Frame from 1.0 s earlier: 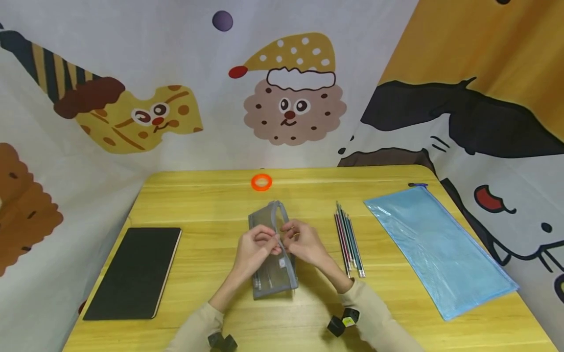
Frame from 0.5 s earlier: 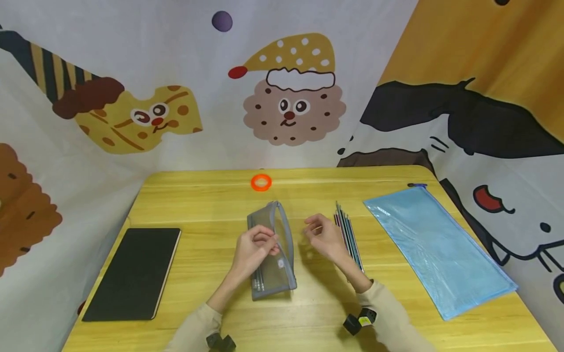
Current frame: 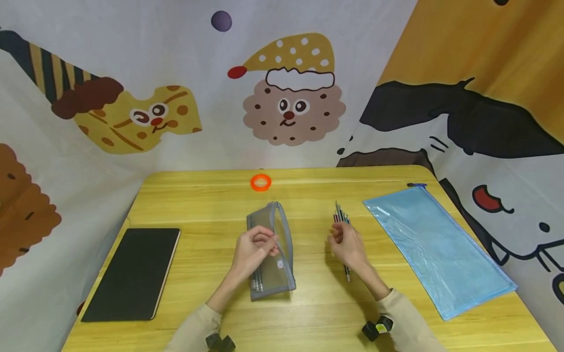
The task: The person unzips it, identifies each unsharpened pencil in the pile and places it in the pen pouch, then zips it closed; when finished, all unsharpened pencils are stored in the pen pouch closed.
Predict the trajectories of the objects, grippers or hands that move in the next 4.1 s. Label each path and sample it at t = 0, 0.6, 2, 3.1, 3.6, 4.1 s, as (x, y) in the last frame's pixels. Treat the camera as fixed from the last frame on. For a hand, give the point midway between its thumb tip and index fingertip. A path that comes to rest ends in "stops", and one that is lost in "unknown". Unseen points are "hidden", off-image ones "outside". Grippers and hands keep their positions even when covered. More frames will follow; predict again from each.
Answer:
dark unsharpened pencil: hidden (343, 248) (328, 251) (301, 229) (292, 230) (281, 248)
right hand: (333, 234) (342, 239) (329, 242) (303, 222) (296, 224) (283, 241)

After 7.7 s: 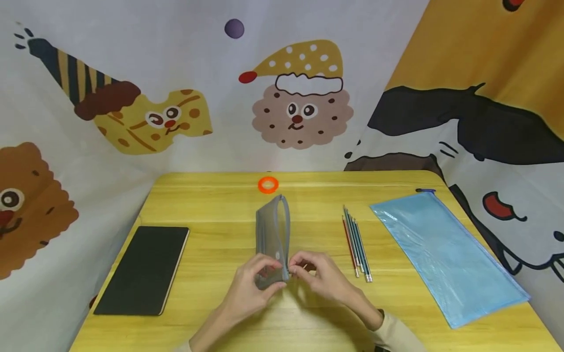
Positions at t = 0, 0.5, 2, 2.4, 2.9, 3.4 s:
gray mesh pen pouch: (272, 241) (274, 237) (284, 240) (281, 241) (277, 236) (282, 235)
left hand: (285, 279) (285, 274) (252, 260) (240, 258) (232, 240) (235, 238)
right hand: (290, 273) (287, 268) (315, 235) (329, 229) (329, 229) (331, 244)

